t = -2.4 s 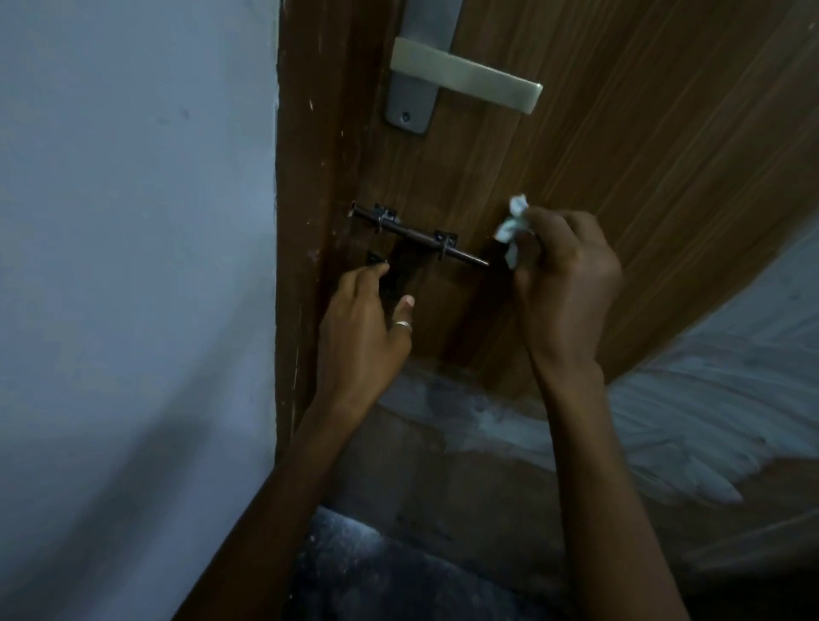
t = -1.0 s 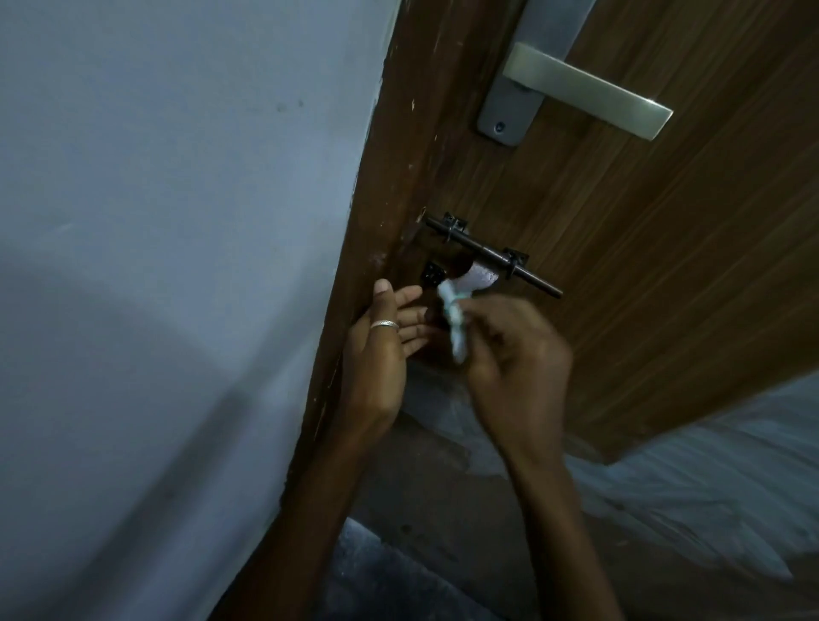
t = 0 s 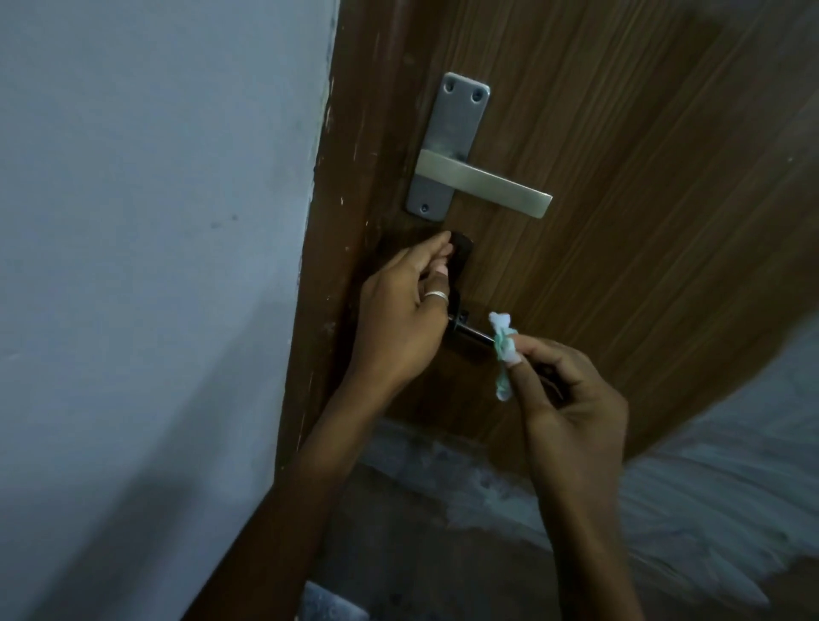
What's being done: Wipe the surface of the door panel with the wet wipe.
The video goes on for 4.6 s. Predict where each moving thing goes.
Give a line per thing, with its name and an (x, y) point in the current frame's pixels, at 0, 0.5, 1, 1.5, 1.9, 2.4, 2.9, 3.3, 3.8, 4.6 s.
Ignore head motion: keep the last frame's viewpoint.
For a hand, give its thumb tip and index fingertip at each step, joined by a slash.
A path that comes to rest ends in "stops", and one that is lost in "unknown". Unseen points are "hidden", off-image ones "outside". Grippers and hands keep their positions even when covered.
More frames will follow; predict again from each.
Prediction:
crumpled white wet wipe: (504, 346) (424, 285) (420, 382) (398, 349) (445, 357) (512, 367) (441, 243) (456, 250) (652, 73) outside
dark metal door bolt hasp: (457, 260) (444, 254) (451, 265) (450, 256) (404, 338) (410, 334) stops
left hand: (438, 271)/(445, 228) (398, 279)/(421, 233) (441, 265)/(448, 230) (464, 265)/(432, 230) (419, 345)/(397, 316) (414, 357)/(400, 343) (411, 376)/(389, 354) (423, 401)/(403, 371) (465, 362)/(455, 329) (541, 351)/(535, 317)
right hand: (513, 354)/(508, 337) (435, 312)/(438, 277) (434, 401)/(426, 382) (404, 386)/(400, 360) (395, 429)/(391, 405) (518, 398)/(522, 375) (454, 276)/(449, 251) (463, 278)/(461, 260) (655, 95)/(654, 82) outside

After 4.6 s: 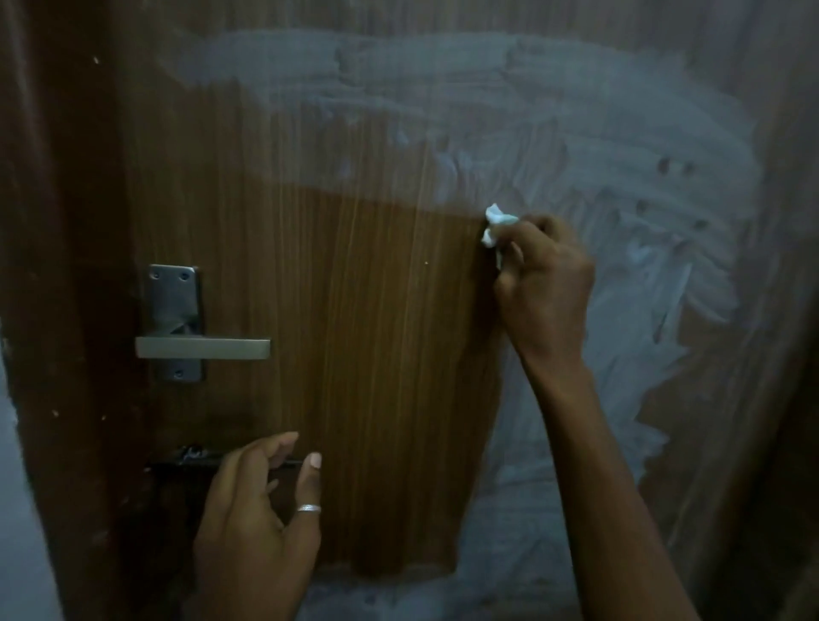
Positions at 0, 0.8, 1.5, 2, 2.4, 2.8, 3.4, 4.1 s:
crumpled white wet wipe: (496, 228) (390, 410) (407, 459) (404, 564) (446, 423) (393, 565) (400, 521) (409, 464)
left hand: (318, 468)/(301, 440) (373, 466)/(362, 440) (383, 471)/(368, 443) (379, 516)/(366, 488) (354, 522)/(345, 496) (304, 571)/(298, 543) (182, 609)/(184, 578) (296, 549)/(296, 523)
right hand: (512, 247)/(494, 239) (405, 434)/(394, 413) (424, 485)/(416, 464) (419, 588)/(408, 567) (470, 446)/(453, 430) (414, 591)/(398, 565) outside/(177, 604) (420, 479)/(414, 464)

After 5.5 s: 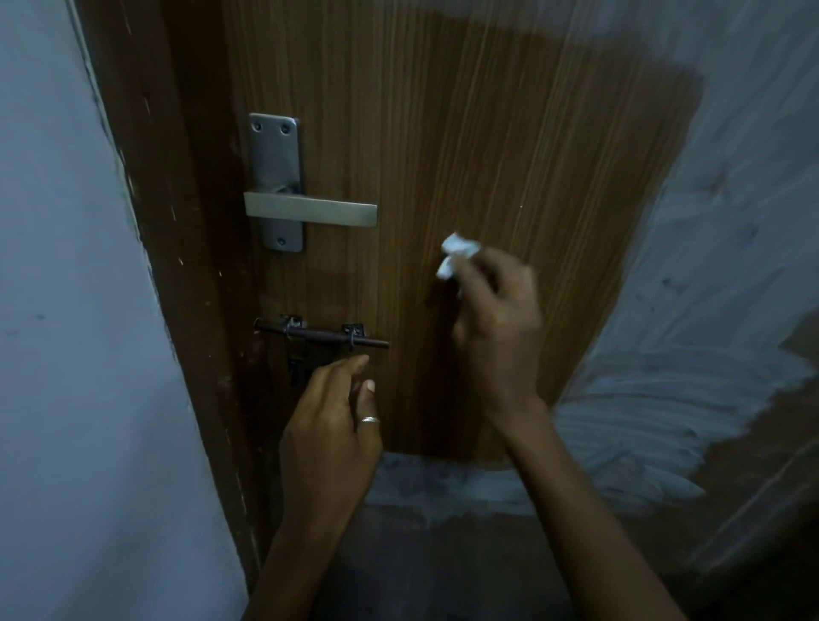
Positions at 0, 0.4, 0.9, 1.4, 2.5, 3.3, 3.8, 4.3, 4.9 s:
crumpled white wet wipe: (456, 253) (491, 206) (264, 263) (286, 261) (335, 227) (234, 183) (248, 167) (234, 94) (311, 121)
left hand: (365, 388)/(364, 358) (345, 393)/(342, 364) (279, 401)/(276, 373) (266, 400)/(269, 375) (281, 396)/(279, 371) (282, 397)/(274, 371) (275, 397)/(270, 367) (287, 391)/(278, 360) (286, 375)/(281, 346)
right hand: (475, 290)/(467, 255) (502, 238)/(501, 206) (282, 301)/(273, 268) (304, 297)/(295, 265) (363, 254)/(358, 225) (236, 167)/(225, 157) (263, 152)/(253, 159) (261, 87)/(253, 93) (315, 113)/(319, 107)

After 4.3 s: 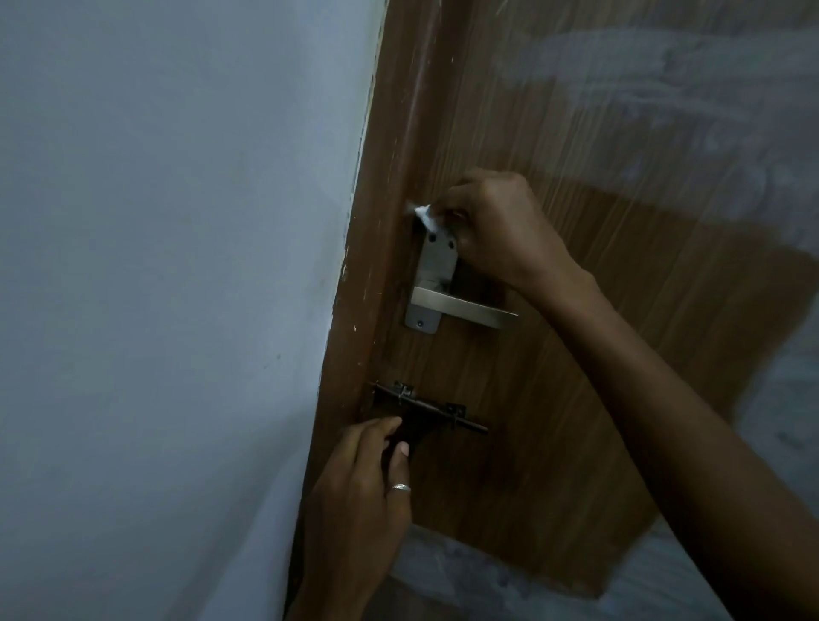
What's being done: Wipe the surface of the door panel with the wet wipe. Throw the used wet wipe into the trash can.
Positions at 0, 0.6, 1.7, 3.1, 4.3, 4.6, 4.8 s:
crumpled white wet wipe: (426, 218) (482, 246) (589, 541) outside hidden hidden hidden
left hand: (402, 454)/(401, 424) (409, 440)/(409, 413) (593, 590)/(594, 513) outside unknown
right hand: (448, 216)/(438, 218) (489, 243)/(489, 237) (591, 540)/(590, 526) outside unknown

